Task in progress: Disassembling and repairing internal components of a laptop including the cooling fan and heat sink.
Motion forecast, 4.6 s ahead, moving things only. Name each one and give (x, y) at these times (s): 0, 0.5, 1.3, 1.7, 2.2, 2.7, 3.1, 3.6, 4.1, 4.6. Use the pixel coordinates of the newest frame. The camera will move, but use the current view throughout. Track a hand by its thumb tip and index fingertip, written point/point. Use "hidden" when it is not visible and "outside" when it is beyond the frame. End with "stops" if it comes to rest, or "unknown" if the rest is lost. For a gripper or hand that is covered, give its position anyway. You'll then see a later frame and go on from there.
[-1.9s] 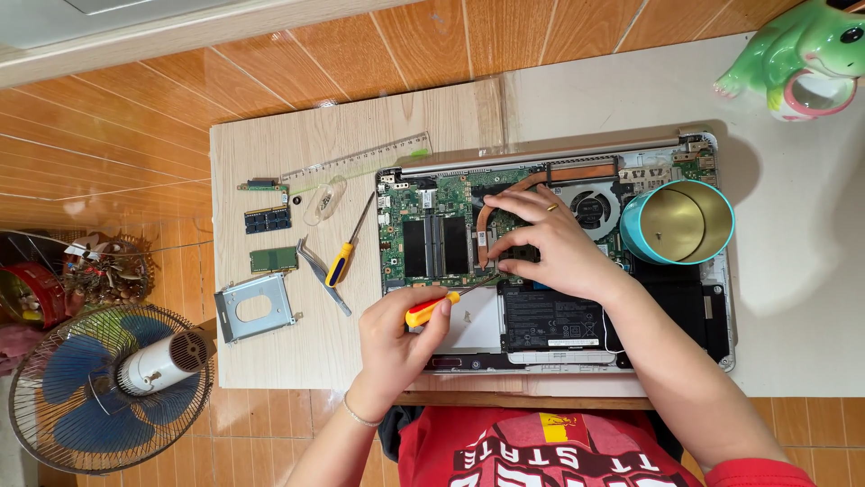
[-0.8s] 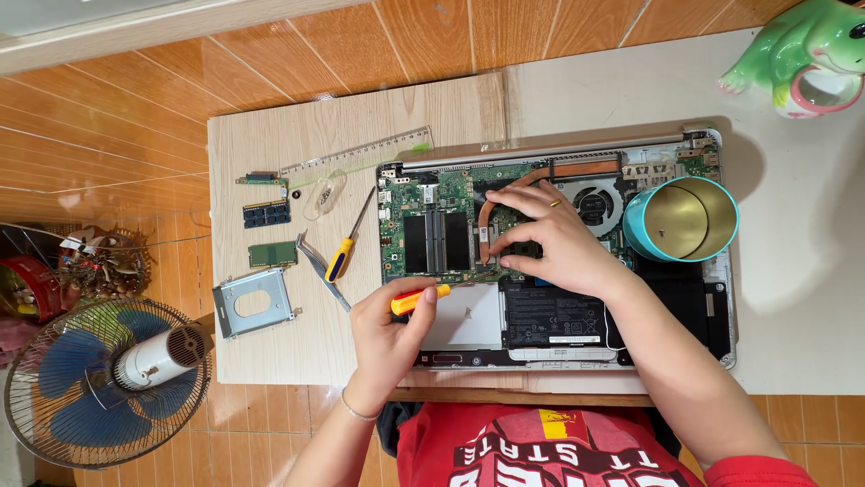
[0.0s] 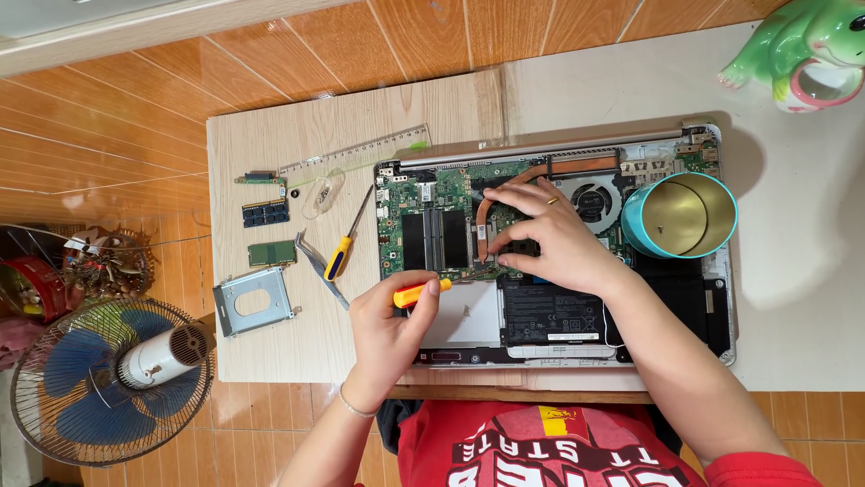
red and yellow screwdriver: (430, 291) (433, 287) (413, 292) (406, 298) (394, 306) (422, 306) (432, 300) (448, 290) (450, 287) hidden
left hand: (435, 284)/(430, 277) (439, 280)/(433, 275) (418, 287)/(412, 279) (410, 293)/(404, 283) (399, 303)/(392, 293) (430, 305)/(423, 291) (441, 300)/(433, 286) (460, 290)/(451, 278) (466, 287)/(455, 275) (476, 291)/(489, 270)

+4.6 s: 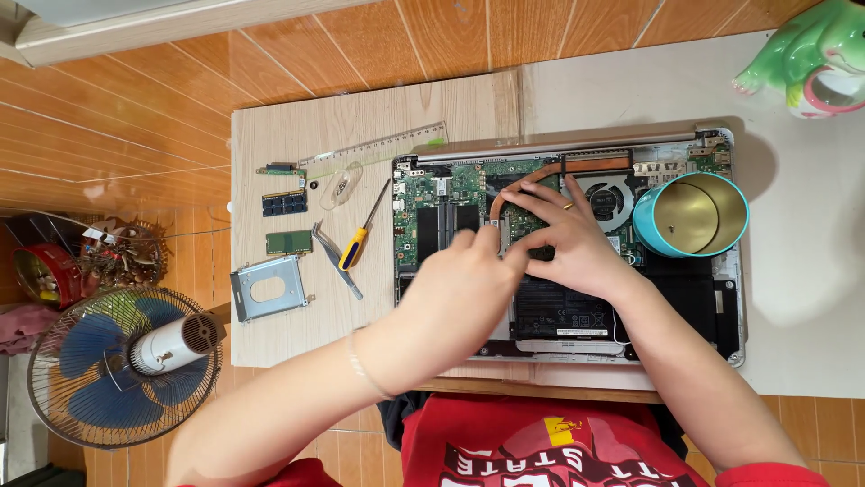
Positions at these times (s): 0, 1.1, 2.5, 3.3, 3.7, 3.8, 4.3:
left hand: (489, 284)/(502, 264) (528, 273)/(566, 218) (544, 296)/(571, 275) (521, 270)/(526, 237) (535, 292)/(539, 279) (543, 275)/(524, 268) (518, 289)/(506, 278)
right hand: (519, 269)/(519, 259) (522, 264)/(511, 210) (527, 274)/(511, 238) (525, 264)/(520, 252) stops

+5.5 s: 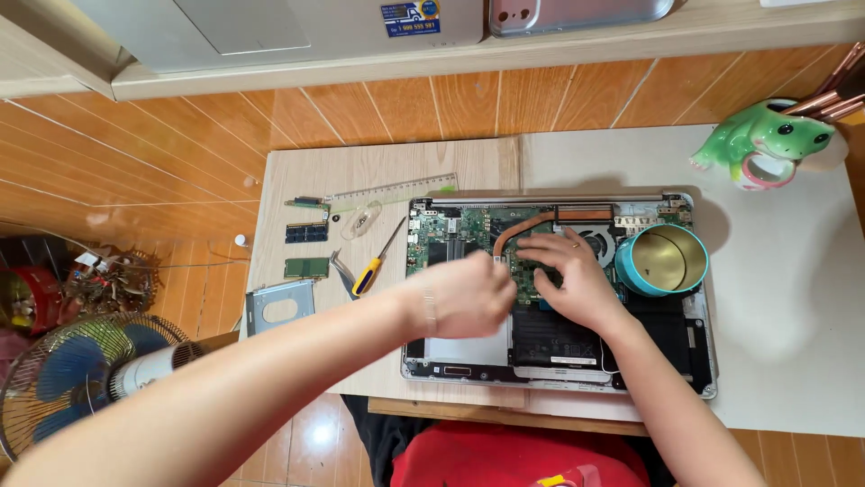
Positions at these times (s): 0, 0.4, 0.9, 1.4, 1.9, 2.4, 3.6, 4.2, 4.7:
red and yellow screwdriver: hidden (483, 308) (509, 314) (500, 300) (463, 301) (512, 358) (514, 363) (527, 365) (515, 361)
round turquoise tin: (662, 261) (662, 261) (662, 261) (662, 261) (668, 262) (606, 313) (592, 325) stops
left hand: (477, 309)/(473, 299) (470, 314)/(457, 298) (495, 320)/(478, 299) (494, 310)/(476, 297) (453, 313)/(450, 292) (519, 382)/(503, 347) (525, 372)/(510, 353) (536, 374)/(525, 355) (524, 369)/(512, 352)
right hand: (535, 277)/(519, 255) (509, 290)/(511, 251) (507, 288)/(509, 250) (534, 289)/(536, 254) (630, 285)/(741, 223) (568, 341)/(675, 303) (552, 344)/(637, 325) (551, 350)/(629, 325) (553, 342)/(629, 314)

